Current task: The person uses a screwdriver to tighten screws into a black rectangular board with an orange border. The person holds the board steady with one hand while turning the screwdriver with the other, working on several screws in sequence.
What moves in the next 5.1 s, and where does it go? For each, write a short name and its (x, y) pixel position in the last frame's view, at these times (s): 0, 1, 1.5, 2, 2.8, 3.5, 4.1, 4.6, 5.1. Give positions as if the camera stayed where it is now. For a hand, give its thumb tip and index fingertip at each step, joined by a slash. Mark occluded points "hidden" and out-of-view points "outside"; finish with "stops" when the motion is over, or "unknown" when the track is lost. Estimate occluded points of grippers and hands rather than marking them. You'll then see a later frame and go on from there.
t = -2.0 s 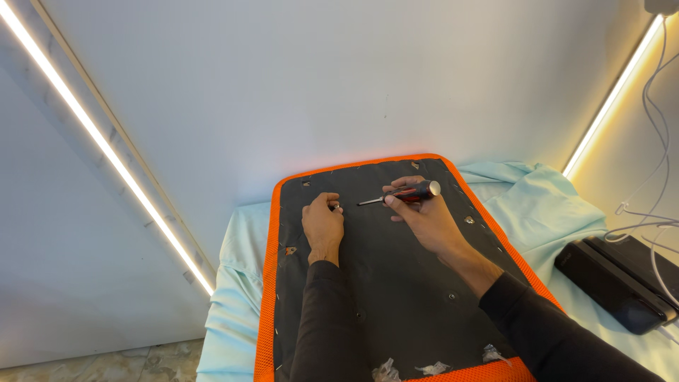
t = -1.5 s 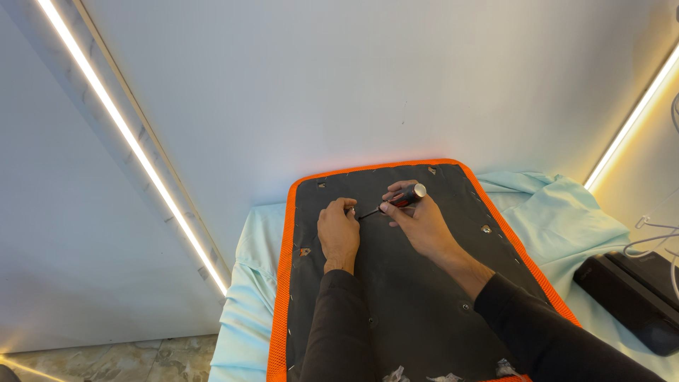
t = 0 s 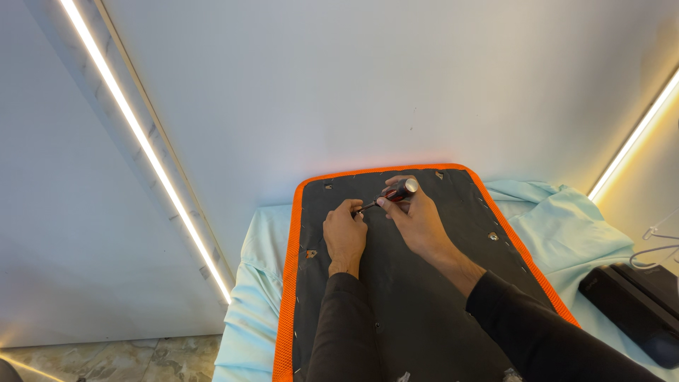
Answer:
screwdriver with red and black handle: (386, 198) (388, 193) (380, 190) (379, 193) (379, 193) (378, 192) (378, 195) (381, 195) (408, 205)
right hand: (381, 200)/(388, 186) (390, 187)/(405, 168) (386, 189)/(393, 168) (381, 190)/(383, 170) (381, 190)/(393, 174) (383, 189)/(384, 173) (381, 192)/(381, 179) (382, 196)/(384, 181) (426, 207)/(439, 191)

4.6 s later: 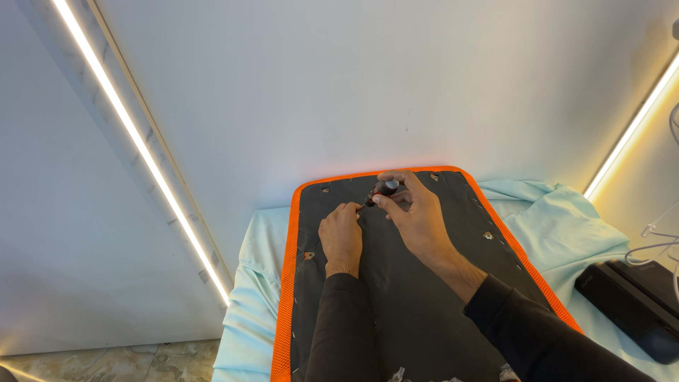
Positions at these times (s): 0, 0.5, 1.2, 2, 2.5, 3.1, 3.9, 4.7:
screwdriver with red and black handle: (377, 196) (404, 205) (398, 225) (393, 224) (391, 224) (394, 229) stops
right hand: (377, 197)/(380, 182) (422, 207)/(435, 191) (409, 237)/(423, 227) (407, 244)/(418, 234) (404, 242)/(416, 232) (403, 250)/(416, 238) (398, 249)/(412, 237) (404, 247)/(419, 239)

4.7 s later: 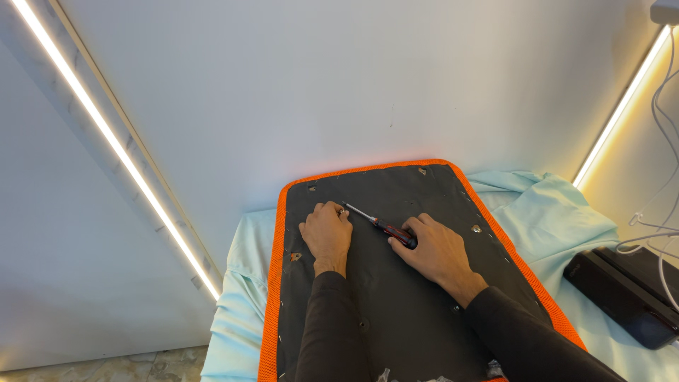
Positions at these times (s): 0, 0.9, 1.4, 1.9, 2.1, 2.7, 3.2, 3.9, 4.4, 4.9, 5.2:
screwdriver with red and black handle: (382, 225) (381, 221) (382, 221) (379, 220) (383, 219) (386, 212) (383, 211) (385, 196) (374, 194) (368, 193) (361, 189)
right hand: (391, 242)/(406, 233) (394, 239)/(406, 229) (395, 239)/(407, 225) (391, 240)/(405, 219) (394, 232)/(411, 218) (398, 217)/(412, 203) (393, 220)/(404, 194) (399, 197)/(411, 174) (384, 196)/(392, 176) (376, 191)/(381, 158) (371, 185)/(375, 145)

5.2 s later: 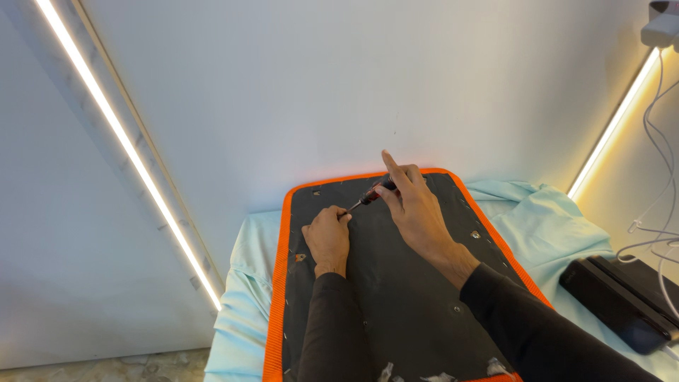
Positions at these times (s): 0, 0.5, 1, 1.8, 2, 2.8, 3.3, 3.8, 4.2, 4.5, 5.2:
screwdriver with red and black handle: (371, 196) (366, 197) (367, 199) (393, 212) (381, 226) (385, 231) (386, 232) (386, 231) (385, 230) (386, 230) (400, 221)
right hand: (380, 192)/(385, 155) (370, 190)/(374, 177) (369, 199)/(372, 180) (398, 210)/(405, 193) (388, 243)/(389, 221) (391, 249)/(390, 234) (394, 250)/(392, 233) (393, 248)/(393, 231) (392, 249)/(392, 231) (394, 249)/(393, 231) (408, 233)/(410, 223)

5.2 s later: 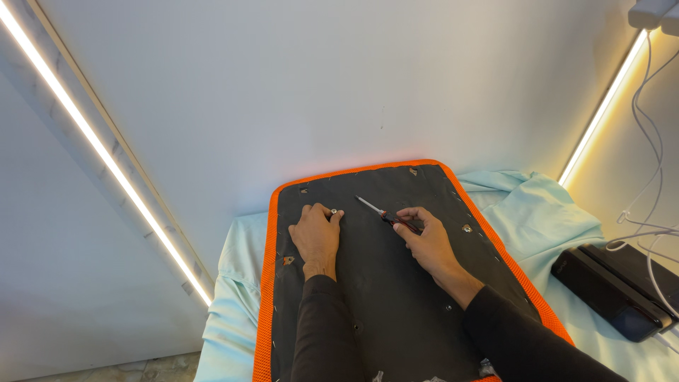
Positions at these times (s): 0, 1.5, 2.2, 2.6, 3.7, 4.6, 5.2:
screwdriver with red and black handle: (388, 216) (381, 220) (379, 220) (376, 222) (375, 227) (382, 224) (440, 189)
small silver screw: (334, 211) (335, 209) (333, 206) (334, 207) (335, 209) (353, 202) (374, 180)
left hand: (338, 214)/(329, 217) (336, 211)/(333, 211) (337, 208)/(330, 211) (335, 209)/(335, 206) (335, 211)/(335, 205) (361, 202)/(349, 201) (376, 181)/(378, 178)
right hand: (396, 228)/(398, 218) (394, 217)/(397, 215) (393, 217)/(394, 216) (390, 220)/(394, 216) (382, 239)/(386, 226) (395, 224)/(401, 220) (440, 183)/(464, 160)

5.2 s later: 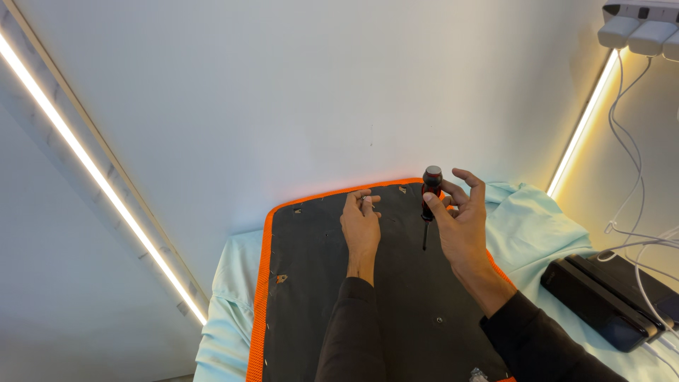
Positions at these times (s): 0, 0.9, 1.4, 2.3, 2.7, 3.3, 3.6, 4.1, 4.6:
screwdriver with red and black handle: (430, 204) (427, 217) (445, 218) (484, 210) (430, 192) (337, 229) (325, 224) (328, 213) (332, 219)
black board with orange border: (382, 295) (384, 290) (386, 289) (423, 280) (413, 286) (374, 288) stops
small silver screw: (366, 195) hidden hidden hidden (327, 236) (295, 240) (296, 251) (302, 256) (304, 255)
left hand: (368, 196)/(370, 193) (297, 257)/(302, 266) (289, 266)/(292, 273) (334, 244)/(332, 248) (331, 237)/(331, 236) (302, 242)/(300, 238) (301, 253)/(300, 246) (307, 259)/(304, 252) (308, 259)/(306, 252)
right hand: (429, 198)/(452, 175) (422, 236)/(434, 211) (442, 232)/(462, 227) (481, 221)/(497, 218) (413, 183)/(413, 188) (316, 223)/(324, 221) (313, 223)/(324, 208) (320, 212)/(330, 197) (320, 226)/(332, 220)

